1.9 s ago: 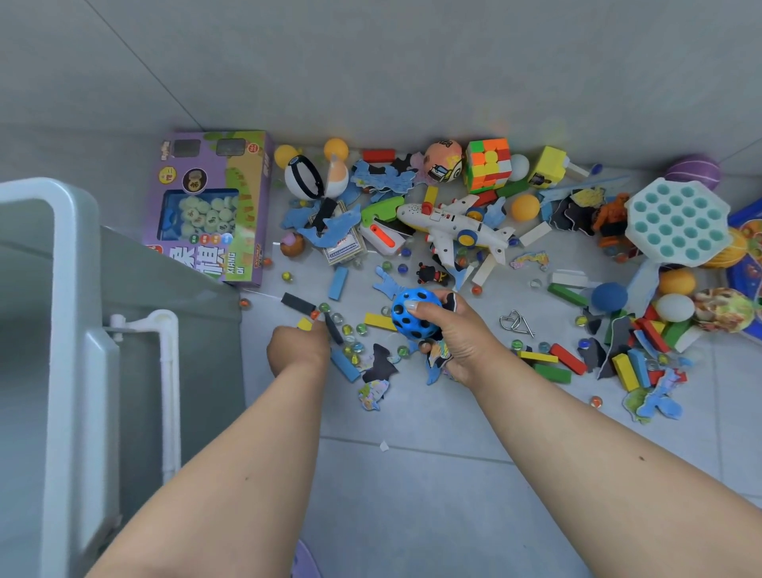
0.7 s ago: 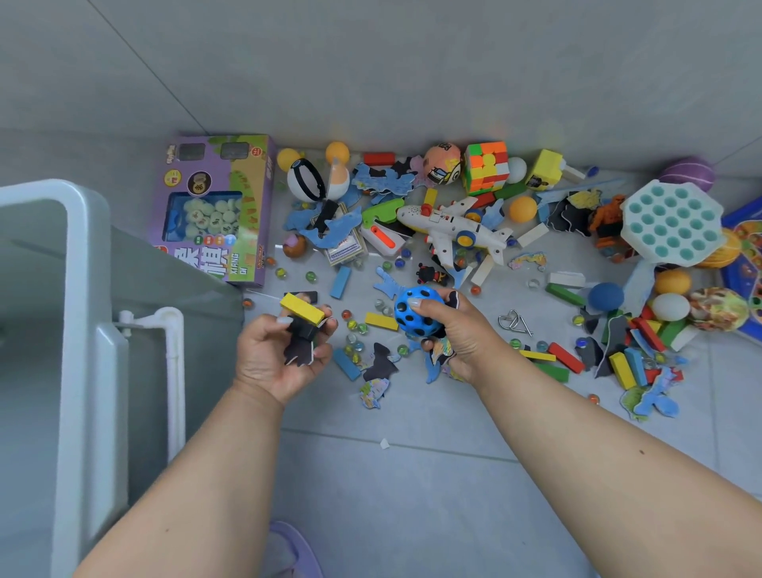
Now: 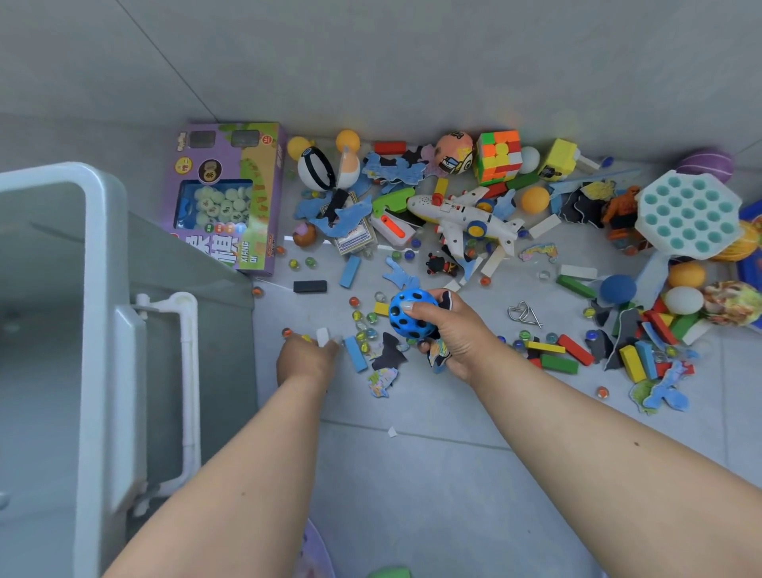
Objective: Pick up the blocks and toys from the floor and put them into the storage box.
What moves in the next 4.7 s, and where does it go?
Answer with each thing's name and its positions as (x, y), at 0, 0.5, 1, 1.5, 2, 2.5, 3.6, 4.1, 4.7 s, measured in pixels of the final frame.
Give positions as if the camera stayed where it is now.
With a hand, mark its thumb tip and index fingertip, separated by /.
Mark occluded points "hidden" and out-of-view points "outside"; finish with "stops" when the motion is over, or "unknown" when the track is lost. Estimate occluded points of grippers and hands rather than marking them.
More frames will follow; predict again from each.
blue ball with black holes and puzzle pieces: (413, 313) (420, 311) (430, 316) (437, 305) (435, 307) (438, 313) (426, 326) (417, 330) hidden
yellow block with black puzzle pieces: (306, 340) (310, 327) (377, 509) (391, 424) (375, 359) (358, 338) (366, 431) (303, 318) outside
white block: (323, 337) (322, 329) hidden hidden hidden hidden hidden (340, 346) outside
clear glass marble: (332, 347) (332, 347) (332, 347) (382, 406) hidden hidden hidden hidden hidden
left hand: (339, 335)/(311, 345) (326, 328)/(313, 340) (382, 485)/(381, 511) (403, 418)/(385, 428) (383, 359)/(364, 361) (363, 338)/(345, 326) (374, 433)/(372, 438) (322, 320)/(322, 319) outside
right hand: (400, 304)/(413, 298) (409, 302)/(421, 298) (415, 303)/(430, 300) (424, 294)/(434, 287) (421, 296)/(434, 291) (425, 301)/(437, 298) (412, 315)/(425, 309) (404, 308)/(421, 302) outside

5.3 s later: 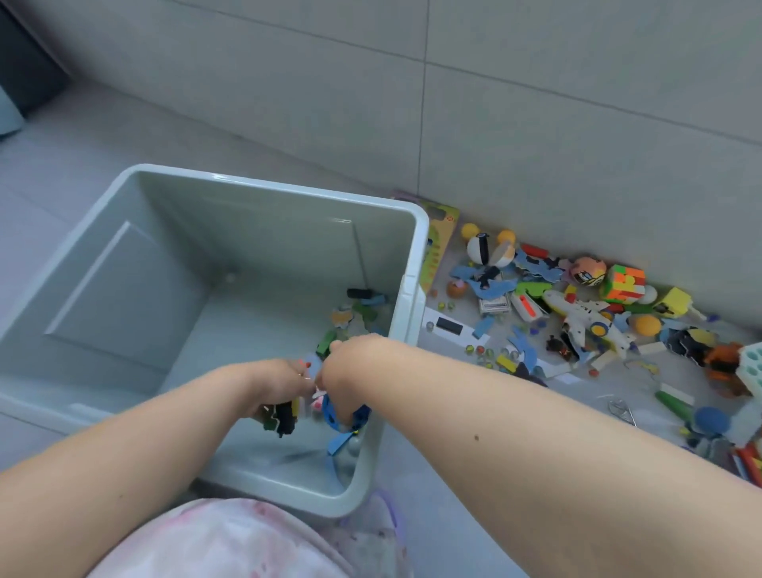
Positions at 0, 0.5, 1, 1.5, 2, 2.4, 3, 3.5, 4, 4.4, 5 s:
blue ball with black holes and puzzle pieces: (344, 414) (362, 416) hidden hidden hidden hidden hidden hidden hidden hidden hidden
white block: (356, 350) (347, 395) hidden hidden hidden hidden hidden hidden hidden hidden hidden
white and yellow toy airplane: (586, 319) (586, 319) (586, 319) (586, 319) (576, 320) (585, 314) (582, 357) (603, 378) (615, 395) (610, 396) (602, 393)
left hand: (310, 390)/(307, 397) (305, 306)/(313, 310) (557, 297)/(561, 298) (547, 331)/(549, 335) (547, 341)/(548, 346) (604, 331)/(581, 330) (592, 343)/(602, 354) (619, 370)/(620, 381) (632, 388)/(631, 401) (624, 388)/(626, 399) (614, 385)/(620, 395)
right hand: (343, 416)/(323, 386) (359, 306)/(348, 306) (577, 341)/(569, 333) (616, 351)/(620, 338) (592, 340)/(598, 312) (588, 331)/(594, 318) (687, 439)/(711, 430) (695, 451)/(730, 445) (662, 446)/(719, 438) (648, 421)/(692, 404) (642, 413)/(666, 383)

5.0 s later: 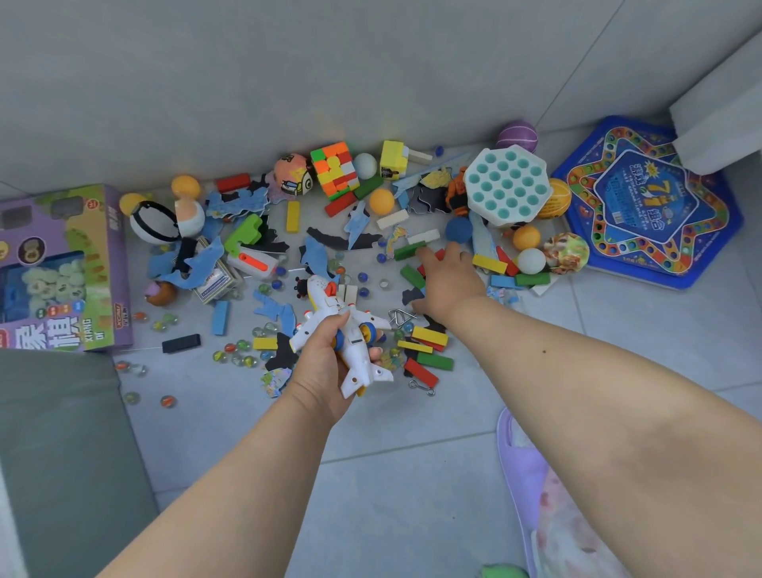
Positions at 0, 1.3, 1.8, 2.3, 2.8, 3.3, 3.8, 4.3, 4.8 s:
white and yellow toy airplane: (343, 333) (303, 259) (308, 277) (314, 290) (309, 296) (294, 302) (294, 300) (299, 305) (300, 305)
green block: hidden (294, 277) (279, 279) (287, 292) (282, 300) (265, 304) (266, 304) (271, 307) (273, 307)
light blue block: hidden hidden (284, 323) (290, 338) (284, 344) (269, 350) (270, 350) (274, 354) (276, 354)
dark gray puzzle piece: hidden hidden (306, 315) (313, 327) (307, 334) (293, 339) (294, 337) (298, 342) (300, 341)
bunch of yellow and red blocks: (425, 340) (425, 340) (425, 340) (425, 340) (425, 340) (425, 340) (425, 340) (415, 346) (448, 316)
red block: (420, 373) (420, 373) (420, 373) (420, 373) (420, 373) (404, 382) (388, 390) (424, 384) (424, 384)
left hand: (351, 313)/(367, 315) (288, 282)/(335, 276) (263, 263)/(316, 262) (278, 276)/(330, 274) (272, 285)/(323, 279) (255, 289)/(308, 280) (255, 289)/(308, 279) (262, 294)/(313, 285) (262, 295)/(314, 287)
right hand: (416, 301)/(424, 253) (290, 285)/(305, 265) (422, 236)/(423, 233) (456, 290)/(466, 273) (431, 294)/(436, 275) (376, 401)/(384, 361) (389, 410)/(397, 391) (410, 358)/(430, 328) (439, 330)/(450, 317)

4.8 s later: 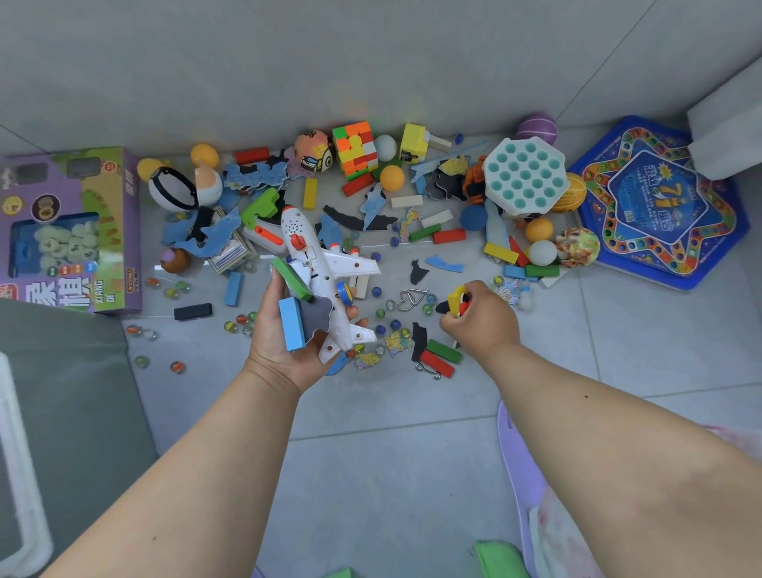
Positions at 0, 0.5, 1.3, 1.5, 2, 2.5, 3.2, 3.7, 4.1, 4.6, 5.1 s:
white and yellow toy airplane: (319, 278) (319, 279) (329, 282) (327, 285) (324, 288) (321, 291) (322, 285) hidden hidden outside outside
green block: (292, 279) (290, 280) (299, 280) (298, 282) (299, 285) (300, 288) (307, 275) (15, 51) (218, 318) (370, 517) (370, 517)
light blue block: (292, 324) (289, 326) (299, 325) (299, 328) (299, 330) (299, 333) (305, 321) (125, 194) (200, 327) (262, 438) (262, 438)
dark gray puzzle piece: (316, 313) (315, 316) (323, 321) (322, 323) (319, 327) (318, 331) (315, 326) outside outside hidden hidden
bunch of yellow and red blocks: (458, 301) (455, 308) (456, 339) (435, 351) (433, 320) (440, 329) (427, 284) hidden hidden hidden hidden
green block: (444, 352) (444, 352) (439, 345) (437, 343) (432, 338) (428, 334) (319, 268) hidden hidden hidden hidden
red block: (437, 364) (437, 364) (437, 364) (433, 361) (424, 354) (420, 430) stops
left hand: (282, 265)/(331, 262) (284, 266)/(333, 263) (294, 269)/(345, 267) (292, 272)/(344, 271) (287, 276)/(341, 278) (287, 281)/(341, 282) (278, 269)/(337, 272) unknown
right hand: (448, 314)/(460, 302) (439, 322)/(465, 303) (439, 352)/(458, 346) (432, 365)/(445, 341) (431, 335)/(442, 313) (438, 341)/(440, 325) (414, 300)/(425, 285) unknown

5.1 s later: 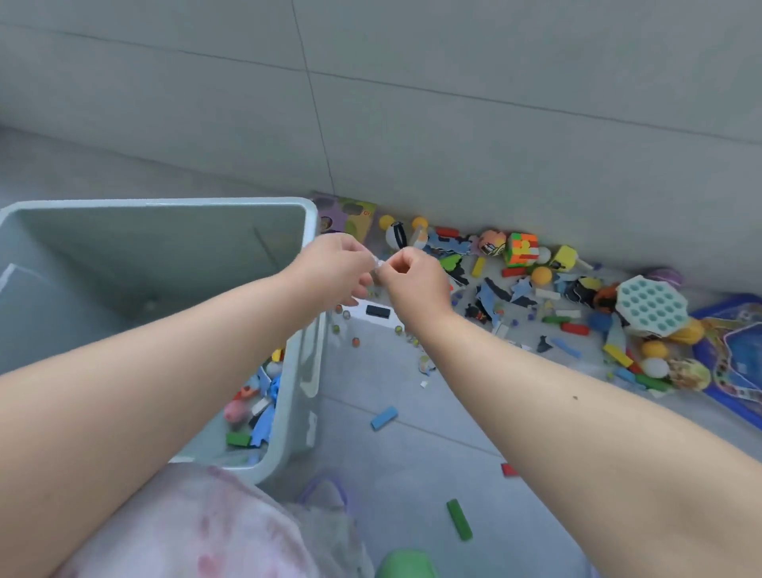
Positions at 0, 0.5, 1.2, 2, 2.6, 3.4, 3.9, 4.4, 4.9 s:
green block: (458, 520) (458, 520) hidden hidden (527, 374) (515, 378) (521, 344) (460, 338) (435, 325)
light blue block: (383, 418) (383, 418) hidden hidden hidden hidden (452, 391) (441, 372) (429, 352)
red block: (510, 470) (510, 470) (510, 470) (502, 484) (516, 385) (507, 390) (484, 372) (456, 352) (431, 339)
blue dolphin puzzle piece: (467, 375) (467, 375) (467, 375) (471, 370) (469, 374) (467, 379) (469, 354) (465, 334) (462, 312)
pair of white blocks: (496, 333) (496, 333) (496, 333) (496, 333) (496, 333) (496, 333) (496, 333) (496, 333) (480, 323)
left hand: (365, 261)/(371, 265) (432, 386)/(427, 388) (388, 422)/(386, 404) (465, 382)/(456, 374) (452, 378)/(461, 361) (457, 383)/(457, 380) (470, 362)/(473, 345) (462, 308)/(483, 322) (444, 306)/(447, 314)
right hand: (383, 264)/(384, 276) (463, 402)/(473, 409) (496, 532)/(487, 525) (516, 491)/(506, 471) (519, 378)/(535, 364) (510, 389)/(521, 373) (509, 347)/(504, 339) (477, 340)/(465, 314) (481, 345)/(480, 325)

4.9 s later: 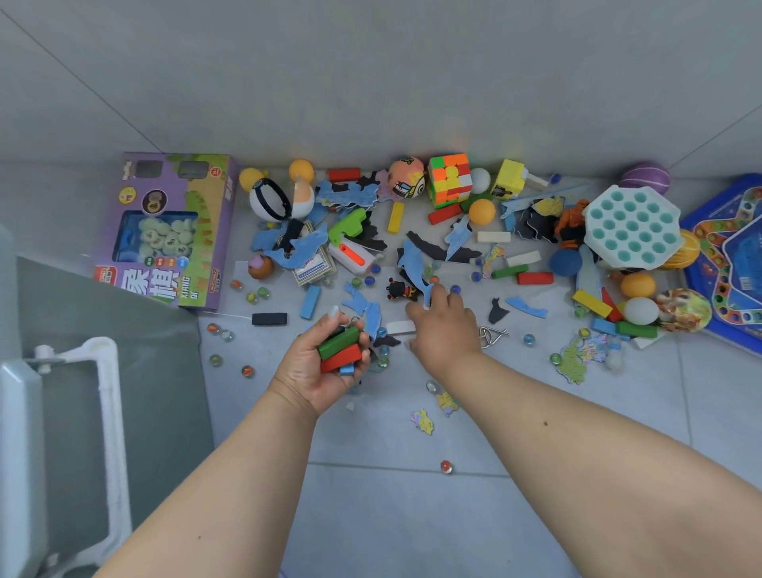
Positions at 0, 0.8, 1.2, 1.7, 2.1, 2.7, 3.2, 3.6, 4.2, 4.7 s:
light blue block: (346, 369) (323, 339) (308, 320) outside hidden hidden hidden hidden hidden hidden
red block: (341, 358) (341, 346) (306, 299) outside hidden hidden hidden hidden hidden hidden
pair of white blocks: (408, 312) (347, 314) (297, 269) outside hidden hidden hidden hidden hidden hidden
light blue animal puzzle piece: (365, 309) (365, 309) (365, 309) (365, 309) (365, 309) (365, 309) (366, 309) (370, 310) (291, 311) (315, 291)
blue whale puzzle piece: (413, 265) (413, 265) (413, 265) (413, 265) (413, 265) (413, 265) (411, 256) (384, 265) (382, 306) (380, 340)
left hand: (345, 312)/(351, 324) (328, 285)/(364, 291) (323, 247)/(324, 247) outside outside (354, 300)/(357, 304) (350, 306)/(359, 307) (358, 300)/(360, 300) (310, 326)/(300, 315) (313, 299)/(299, 293)
right hand: (418, 335)/(414, 305) (351, 331)/(359, 317) (299, 286)/(316, 237) (252, 251)/(260, 276) (421, 265)/(421, 277) (423, 267)/(432, 259) (416, 275)/(434, 263) (414, 280)/(411, 276) (367, 316)/(346, 293) (387, 328)/(381, 305)

